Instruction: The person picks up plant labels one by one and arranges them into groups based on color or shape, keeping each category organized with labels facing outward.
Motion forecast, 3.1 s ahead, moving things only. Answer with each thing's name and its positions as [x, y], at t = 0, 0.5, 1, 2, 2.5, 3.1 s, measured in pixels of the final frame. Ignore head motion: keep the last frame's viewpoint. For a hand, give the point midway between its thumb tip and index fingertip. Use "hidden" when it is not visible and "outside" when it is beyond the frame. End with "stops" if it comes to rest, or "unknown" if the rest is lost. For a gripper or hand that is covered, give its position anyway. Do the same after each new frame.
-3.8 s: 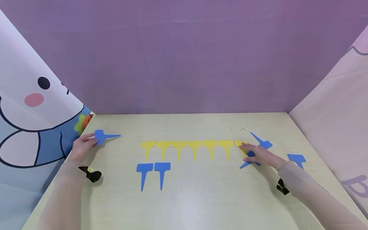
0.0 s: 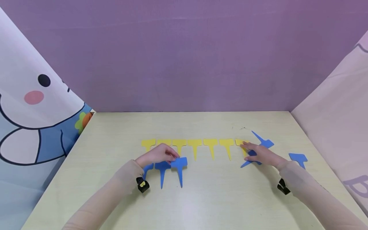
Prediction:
left hand: [176, 159] [177, 161] [177, 163] [176, 161] [164, 161] [152, 165]

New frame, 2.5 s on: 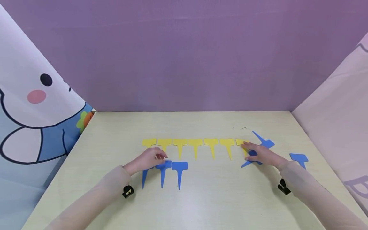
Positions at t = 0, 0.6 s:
left hand: [165, 161] [153, 164]

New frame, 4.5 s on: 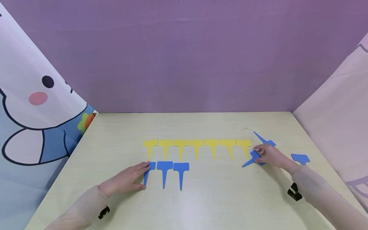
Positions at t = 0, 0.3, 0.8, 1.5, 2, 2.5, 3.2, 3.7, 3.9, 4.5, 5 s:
blue T-shaped plant label: [255, 158] [255, 157] [256, 157] [255, 157] [256, 157] [256, 158] [251, 157] [243, 156] [237, 157] [220, 161] [211, 163]
right hand: [253, 155] [253, 156] [254, 156] [255, 156] [255, 155] [257, 154] [252, 151] [242, 149] [237, 151] [219, 155] [210, 158]

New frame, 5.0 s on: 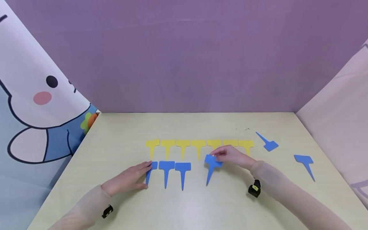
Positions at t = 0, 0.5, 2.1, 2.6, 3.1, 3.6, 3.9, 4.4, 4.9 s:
blue T-shaped plant label: [213, 164] [205, 166] [200, 170] stops
right hand: [211, 158] [204, 160] [198, 165] [198, 165] [200, 161] [209, 158] [218, 154] [233, 148] [245, 146]

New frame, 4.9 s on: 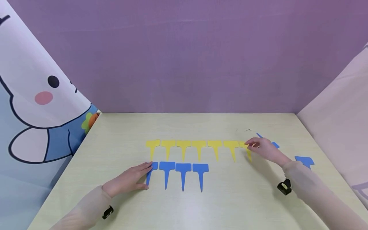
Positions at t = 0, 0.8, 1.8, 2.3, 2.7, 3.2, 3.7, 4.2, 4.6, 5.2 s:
right hand: [246, 146] [259, 143] [265, 143] [267, 144] [268, 145] [269, 145] [268, 145] [269, 143] [272, 142] [272, 138]

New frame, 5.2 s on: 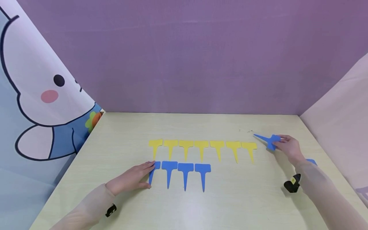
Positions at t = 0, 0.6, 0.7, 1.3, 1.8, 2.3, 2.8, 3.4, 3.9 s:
blue T-shaped plant label: [271, 141] [266, 138] [264, 138] [256, 138] [248, 142] [237, 149] [230, 158] [225, 165] [222, 168]
right hand: [274, 139] [269, 135] [268, 134] [259, 133] [248, 136] [235, 145] [228, 152] [222, 159] [220, 162]

